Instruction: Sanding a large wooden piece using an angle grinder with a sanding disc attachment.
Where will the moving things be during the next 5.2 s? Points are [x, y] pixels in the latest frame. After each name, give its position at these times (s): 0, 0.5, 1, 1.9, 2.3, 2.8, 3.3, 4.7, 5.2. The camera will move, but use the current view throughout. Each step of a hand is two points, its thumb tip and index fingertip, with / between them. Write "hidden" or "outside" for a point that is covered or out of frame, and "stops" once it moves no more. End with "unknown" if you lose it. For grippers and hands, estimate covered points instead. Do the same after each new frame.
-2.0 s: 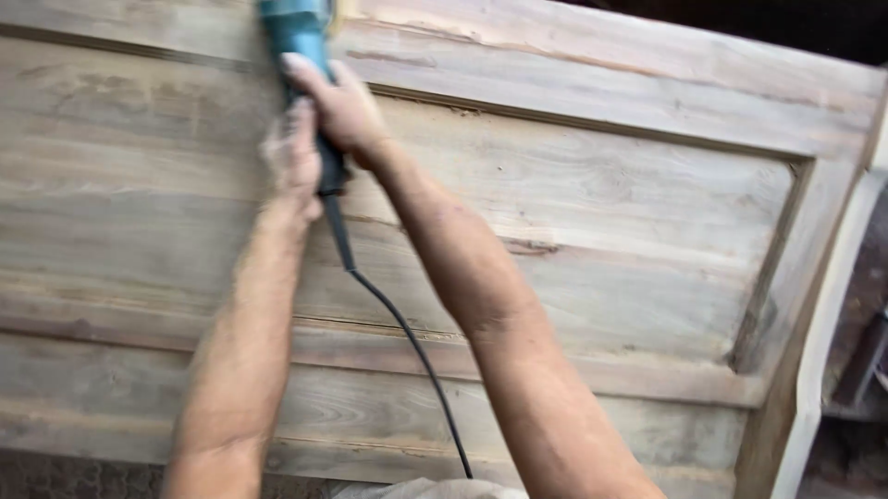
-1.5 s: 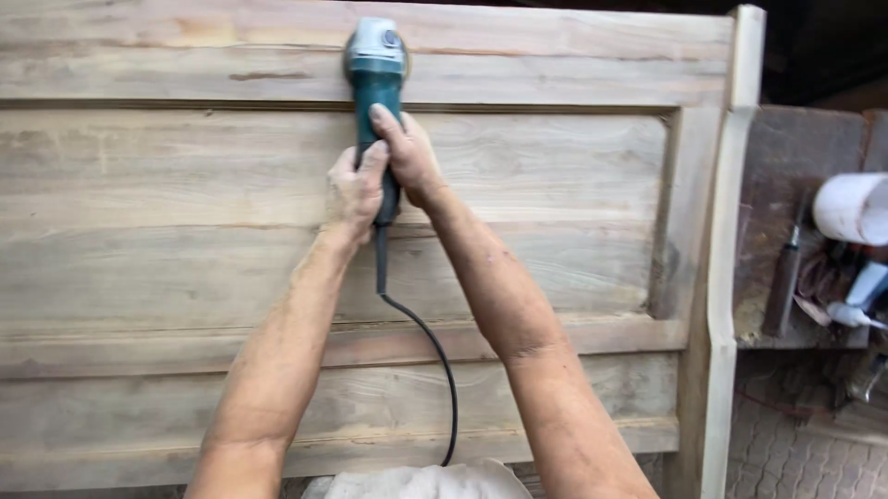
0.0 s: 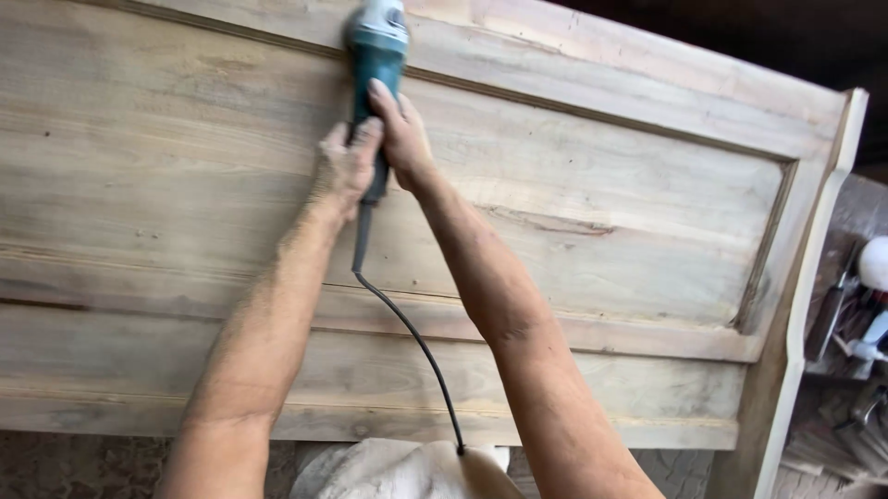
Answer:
teal angle grinder with sanding disc: [376, 80] [652, 142] [418, 34] outside outside outside outside outside outside
left hand: [376, 123]/[376, 141] [662, 182]/[626, 184] [407, 76]/[405, 95] outside outside outside outside outside/[29, 396] outside
right hand: [378, 91]/[365, 99] [661, 152]/[630, 143] [424, 48]/[429, 36] outside outside outside outside outside outside

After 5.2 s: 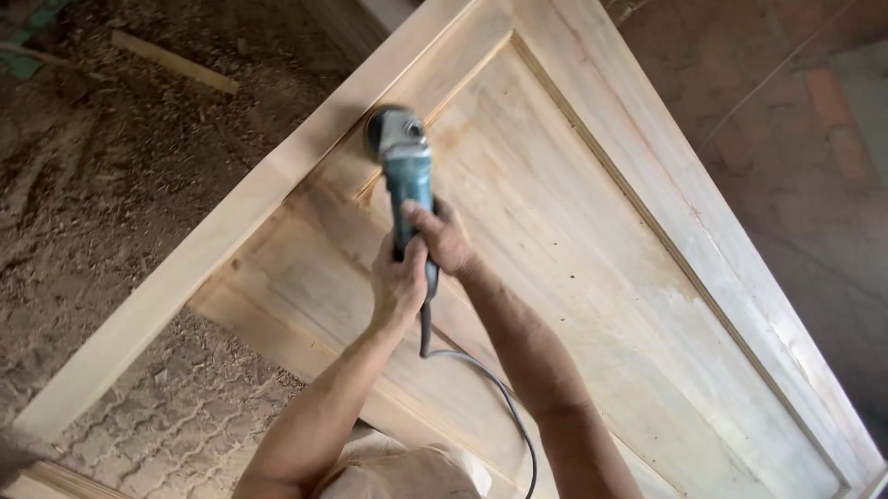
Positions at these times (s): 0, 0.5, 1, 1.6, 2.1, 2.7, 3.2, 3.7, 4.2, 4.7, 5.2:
teal angle grinder with sanding disc: [409, 186] [515, 83] [309, 234] [369, 378] [336, 364] [542, 471] [454, 224] [505, 77] [565, 18] outside [573, 85]
left hand: [421, 235]/[418, 241] [522, 137]/[516, 141] [330, 284]/[339, 287] [348, 429]/[342, 417] [333, 422]/[330, 417] outside/[503, 493] [429, 268]/[418, 275] [464, 111]/[461, 130] [539, 67]/[515, 89] [527, 36]/[518, 60] [549, 125]/[542, 137]
right hand: [399, 205]/[403, 209] [520, 96]/[500, 105] [286, 257]/[302, 256] [346, 397]/[351, 386] [301, 385]/[317, 366] [519, 476]/[520, 465] [429, 234]/[432, 238] [480, 74]/[476, 86] [548, 22]/[538, 43] [535, 5]/[520, 10] [554, 104]/[542, 102]

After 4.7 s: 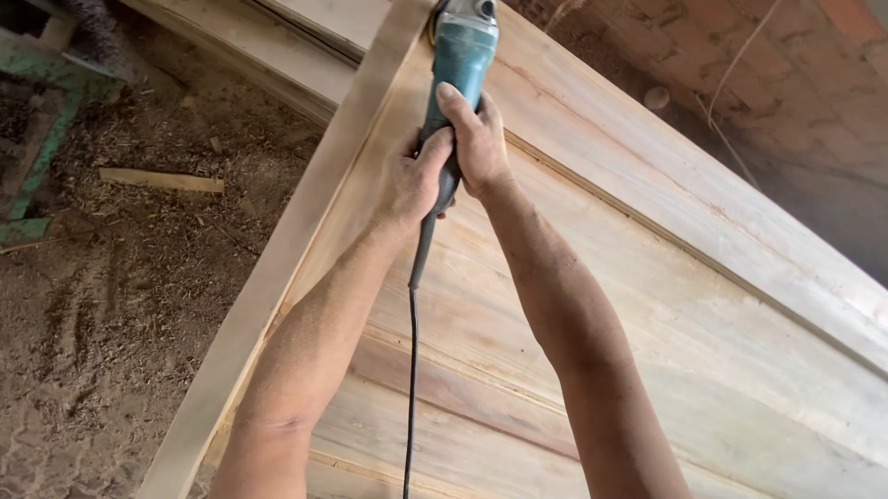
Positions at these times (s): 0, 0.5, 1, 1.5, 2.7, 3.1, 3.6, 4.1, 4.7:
teal angle grinder with sanding disc: [459, 75] [523, 141] [524, 137] [700, 256] [476, 155] [697, 274] [618, 237] [392, 98] [640, 279]
left hand: [447, 133]/[453, 147] [507, 200]/[510, 202] [508, 188]/[496, 196] [670, 289]/[650, 291] [459, 197]/[444, 212] [670, 307]/[650, 306] [604, 278]/[579, 285] [369, 150]/[373, 163] [613, 311]/[597, 313]
right hand: [448, 93]/[441, 93] [511, 165]/[502, 159] [513, 152]/[495, 154] [691, 264]/[679, 265] [446, 158]/[449, 163] [686, 282]/[674, 279] [602, 250]/[594, 247] [378, 110]/[368, 114] [637, 290]/[627, 281]

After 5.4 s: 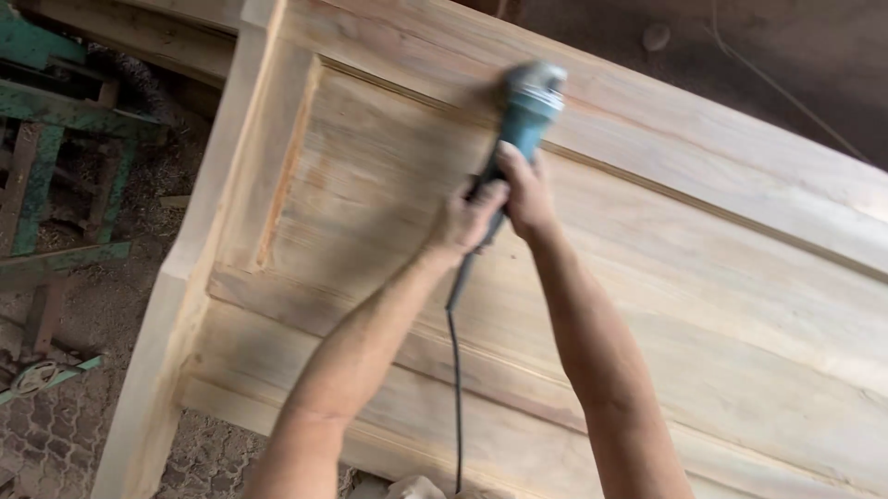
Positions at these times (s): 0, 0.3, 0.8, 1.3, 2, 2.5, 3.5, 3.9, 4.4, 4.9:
teal angle grinder with sanding disc: [520, 133] [275, 25] [422, 42] [805, 161] [784, 205] [394, 45] outside outside [723, 139] outside
left hand: [507, 180]/[499, 195] [265, 76]/[293, 91] [407, 92]/[413, 109] [758, 206]/[732, 209] [760, 257]/[721, 252] [380, 96]/[384, 103] outside outside [705, 182]/[666, 203] outside
right hand: [499, 149]/[499, 144] [259, 43]/[275, 56] [410, 56]/[410, 66] [790, 174]/[770, 170] [763, 221]/[749, 225] [380, 60]/[378, 68] outside outside [714, 158]/[671, 146] outside

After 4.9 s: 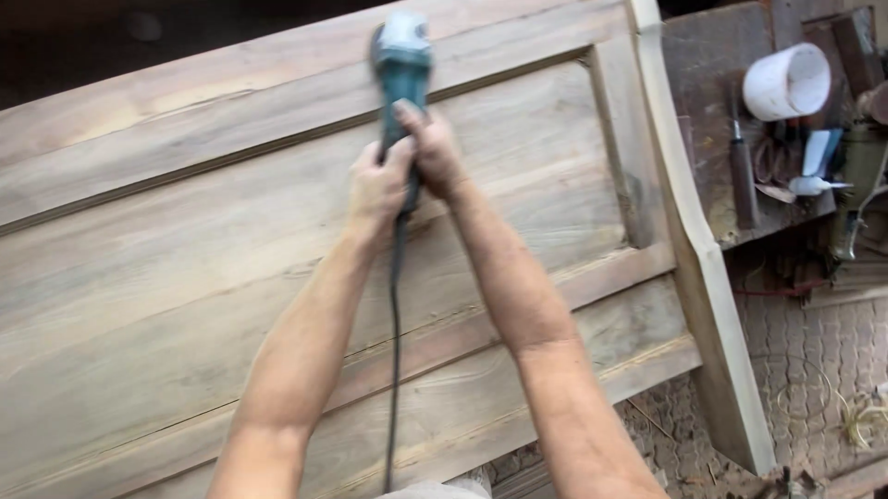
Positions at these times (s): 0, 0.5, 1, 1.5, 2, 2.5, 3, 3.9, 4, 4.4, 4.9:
teal angle grinder with sanding disc: [404, 94] [462, 72] [38, 242] outside [62, 302] [431, 202] [571, 134] [619, 299] [618, 324] [516, 395] [242, 430]
left hand: [407, 135]/[405, 154] [465, 125]/[458, 126] [57, 290]/[92, 283] outside [77, 347]/[101, 341] [425, 242]/[422, 256] [556, 164]/[547, 173] [597, 339]/[586, 335] [603, 366]/[588, 356] [515, 460]/[491, 451] [249, 488]/[259, 481]
right hand: [404, 114]/[392, 116] [473, 91]/[456, 94] [43, 258]/[65, 256] outside [39, 336]/[88, 311] [413, 217]/[418, 210] [566, 142]/[548, 141] [606, 307]/[604, 294] [607, 333]/[603, 323] [503, 422]/[501, 399] [228, 469]/[251, 438]

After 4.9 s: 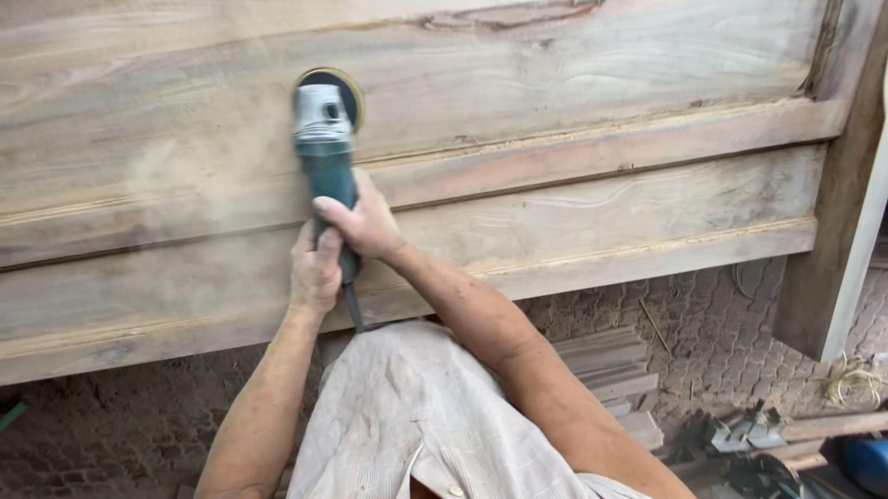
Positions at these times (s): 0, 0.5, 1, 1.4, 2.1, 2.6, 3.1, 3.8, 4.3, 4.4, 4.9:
teal angle grinder with sanding disc: [329, 169] [555, 121] [830, 80] [538, 141] [122, 179] [559, 109] outside [265, 70] [765, 15] [864, 14] [548, 52]
left hand: [335, 225]/[339, 224] [549, 178]/[538, 186] [813, 116]/[770, 117] [530, 180]/[522, 183] [116, 219]/[163, 216] [542, 155]/[541, 172] outside/[857, 125] [278, 108]/[300, 118] [763, 57]/[723, 91] [873, 50]/[822, 88] [534, 109]/[550, 124]
right hand: [317, 200]/[334, 182] [541, 148]/[540, 138] [831, 102]/[800, 116] [535, 163]/[529, 152] [112, 213]/[148, 191] [550, 138]/[543, 128] outside/[840, 120] [261, 106]/[281, 98] [742, 42]/[705, 68] [831, 50]/[775, 62] [538, 83]/[535, 77]

